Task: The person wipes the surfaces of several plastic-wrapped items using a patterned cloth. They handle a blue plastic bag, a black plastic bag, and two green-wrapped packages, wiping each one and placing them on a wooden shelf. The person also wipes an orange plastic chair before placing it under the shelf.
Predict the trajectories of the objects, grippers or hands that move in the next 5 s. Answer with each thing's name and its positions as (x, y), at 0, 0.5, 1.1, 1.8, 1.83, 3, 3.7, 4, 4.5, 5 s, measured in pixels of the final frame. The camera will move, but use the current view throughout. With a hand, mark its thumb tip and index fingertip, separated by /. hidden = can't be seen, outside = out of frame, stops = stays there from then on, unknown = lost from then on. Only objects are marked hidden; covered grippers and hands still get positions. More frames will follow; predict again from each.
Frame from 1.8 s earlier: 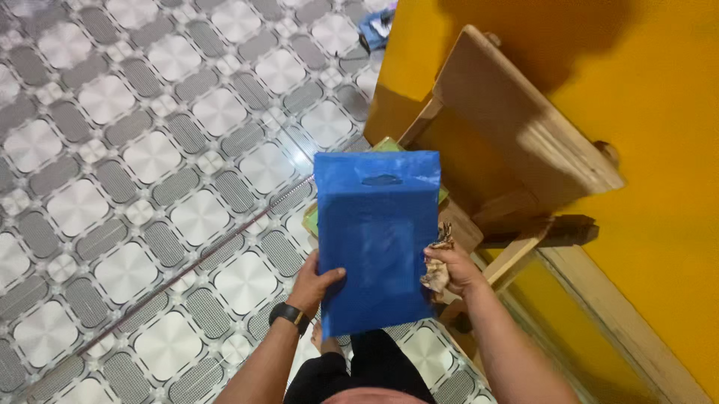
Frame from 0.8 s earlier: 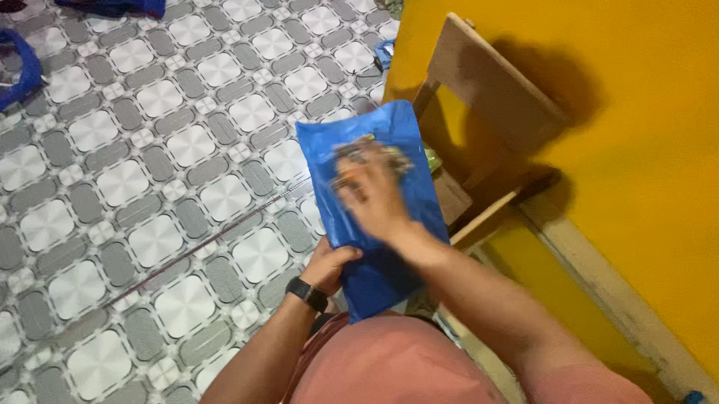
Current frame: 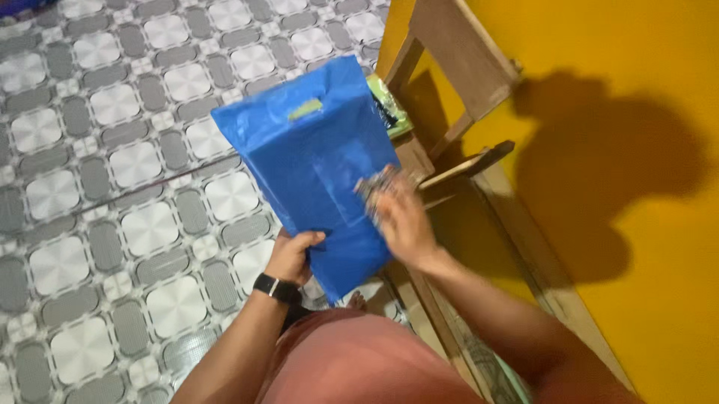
blue plastic bag: (317, 177) (253, 175) (219, 182) (323, 235) (324, 238) (285, 239) (326, 247) (344, 265) (296, 238) (250, 196)
patterned cloth: (382, 191) (332, 203) (327, 194) (264, 226) (258, 237) (372, 221) (300, 228) (259, 248) (337, 220) (352, 226)
left hand: (320, 235)/(320, 215) (253, 229)/(265, 216) (224, 241)/(237, 226) (304, 283)/(309, 261) (305, 286)/(309, 262) (257, 292)/(264, 265) (302, 295)/(301, 266) (313, 302)/(318, 276) (285, 280)/(288, 257) (248, 241)/(254, 230)
right hand: (372, 213)/(370, 189) (329, 224)/(324, 209) (315, 202)/(338, 181) (258, 257)/(249, 231) (259, 262)/(249, 238) (368, 224)/(366, 200) (290, 256)/(269, 237) (262, 286)/(268, 272) (325, 241)/(317, 223) (345, 244)/(339, 234)

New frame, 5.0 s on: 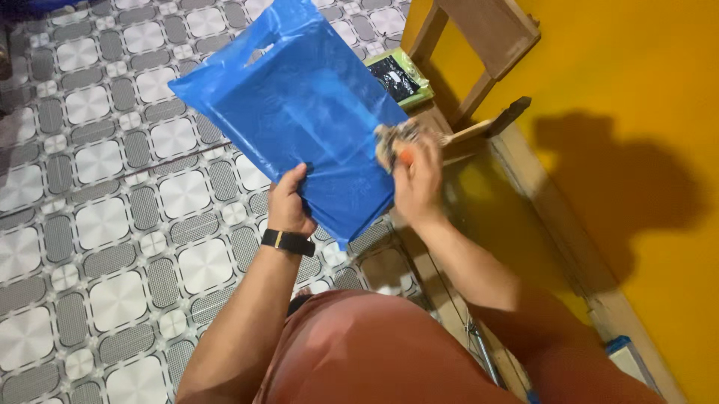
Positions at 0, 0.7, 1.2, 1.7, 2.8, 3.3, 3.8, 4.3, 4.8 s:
blue plastic bag: (306, 126) (282, 117) (299, 109) (336, 151) (347, 174) (319, 154) (361, 182) (356, 157) (326, 145)
patterned cloth: (399, 146) (396, 128) (364, 176) (367, 158) (377, 113) (418, 192) (431, 163) (390, 98) (379, 188)
left hand: (301, 167)/(306, 160) (289, 170)/(305, 160) (319, 177)/(319, 164) (332, 188)/(331, 177) (332, 215)/(331, 198) (295, 202)/(296, 185) (325, 206)/(331, 194) (320, 156)/(333, 158) (298, 172)/(312, 174)
right hand: (392, 161)/(387, 154) (423, 103)/(438, 87) (351, 173)/(347, 144) (353, 186)/(349, 165) (372, 134)/(373, 110) (418, 200)/(416, 184) (420, 157)/(420, 137) (397, 123)/(392, 114) (368, 216)/(364, 197)

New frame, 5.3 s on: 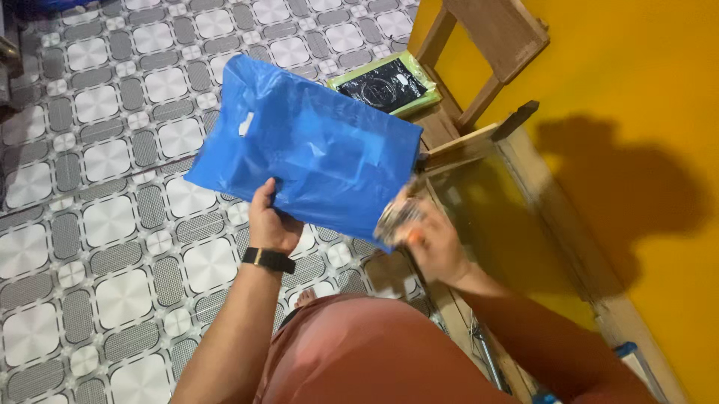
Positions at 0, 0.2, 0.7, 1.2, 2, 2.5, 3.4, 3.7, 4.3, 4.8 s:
blue plastic bag: (309, 151) (312, 160) (357, 156) (320, 150) (362, 179) (318, 146) (333, 146) (336, 161) (347, 167) (329, 184)
patterned cloth: (399, 220) (459, 175) (438, 182) (363, 192) (395, 105) (405, 116) (361, 164) (403, 177) (408, 115) (421, 183)
left hand: (270, 177)/(286, 169) (265, 186)/(282, 174) (299, 142)/(290, 148) (340, 171)/(334, 166) (348, 217)/(350, 193) (303, 192)/(306, 177) (321, 198)/(320, 176) (320, 190)/(327, 181) (322, 206)/(327, 192) (298, 219)/(304, 209)
right hand: (409, 237)/(405, 236) (474, 166)/(483, 152) (405, 194)/(398, 169) (364, 219)/(367, 191) (381, 130)/(381, 107) (407, 131)/(410, 119) (338, 192)/(338, 165) (387, 200)/(383, 172) (405, 132)/(405, 124) (420, 179)/(409, 176)

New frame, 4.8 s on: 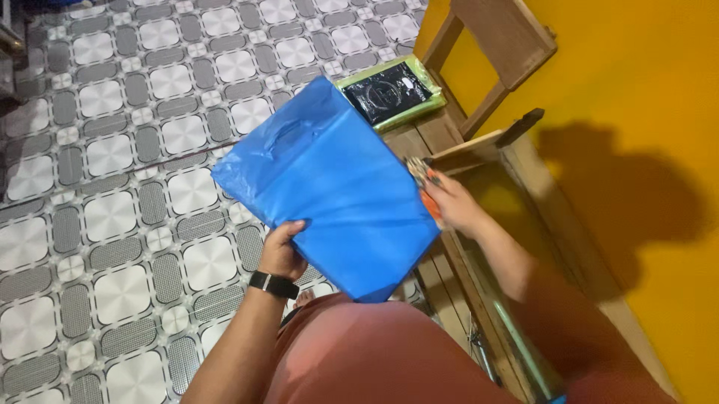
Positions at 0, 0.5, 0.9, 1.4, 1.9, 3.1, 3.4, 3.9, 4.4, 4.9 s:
blue plastic bag: (334, 189) (345, 154) (320, 156) (322, 158) (370, 191) (331, 137) (339, 154) (369, 183) (368, 190) (338, 166)
patterned cloth: (426, 189) (369, 186) (418, 169) (460, 140) (411, 83) (393, 185) (400, 192) (354, 192) (432, 165) (442, 196)
left hand: (301, 223)/(308, 213) (310, 181)/(331, 181) (287, 183)/(309, 174) (279, 193)/(302, 182) (320, 207)/(335, 201) (378, 160)/(374, 158) (342, 199)/(350, 192) (354, 229)/(359, 205) (343, 236)/(351, 217) (330, 216)/(336, 206)
right hand: (426, 185)/(414, 182) (341, 215)/(330, 199) (419, 181)/(420, 168) (459, 147)/(463, 136) (415, 84)/(402, 79) (396, 206)/(391, 182) (406, 215)/(401, 186) (345, 220)/(332, 203) (429, 147)/(423, 139) (432, 209)/(441, 196)

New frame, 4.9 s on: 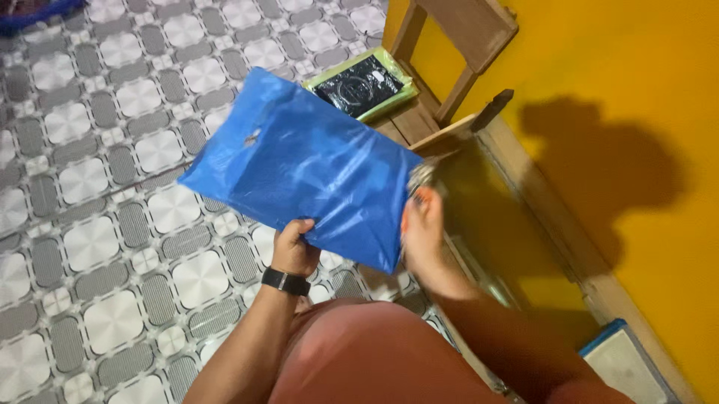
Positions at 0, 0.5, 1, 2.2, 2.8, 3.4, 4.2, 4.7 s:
blue plastic bag: (309, 168) (312, 160) (273, 144) (364, 194) (445, 258) outside (590, 399) (585, 391)
patterned cloth: (418, 189) (442, 121) (398, 196) (461, 212) (500, 337) outside outside outside
left hand: (306, 220)/(311, 210) (311, 225)/(317, 200) (291, 200)/(292, 183) (315, 240)/(332, 219) (399, 235)/(406, 224) (500, 358)/(498, 354) (558, 360)/(550, 341) (559, 365)/(559, 336)
right hand: (409, 202)/(417, 189) (436, 133)/(441, 122) (393, 221)/(384, 196) (434, 169)/(422, 153) (528, 275)/(524, 269) outside outside outside

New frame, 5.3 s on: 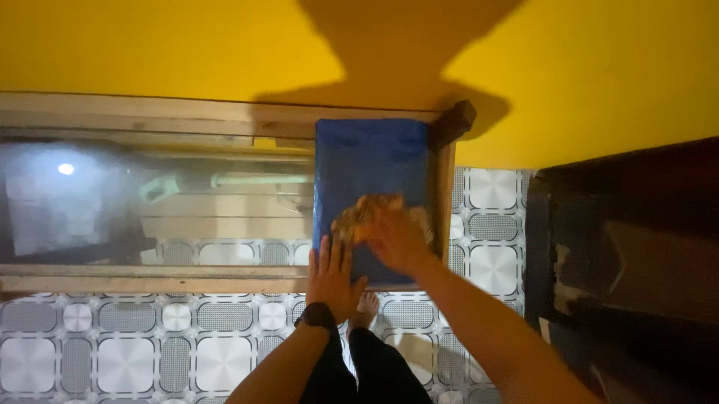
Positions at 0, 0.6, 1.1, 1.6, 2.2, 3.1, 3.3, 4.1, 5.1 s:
patterned cloth: (376, 219) (388, 227) (328, 247) (113, 399) outside outside outside outside outside
left hand: (366, 277)/(347, 240) (361, 283)/(346, 241) (278, 319)/(246, 292) (114, 373)/(133, 367) outside outside outside outside outside
right hand: (367, 241)/(362, 227) (387, 251)/(385, 233) (327, 266)/(330, 241) outside outside outside outside outside outside

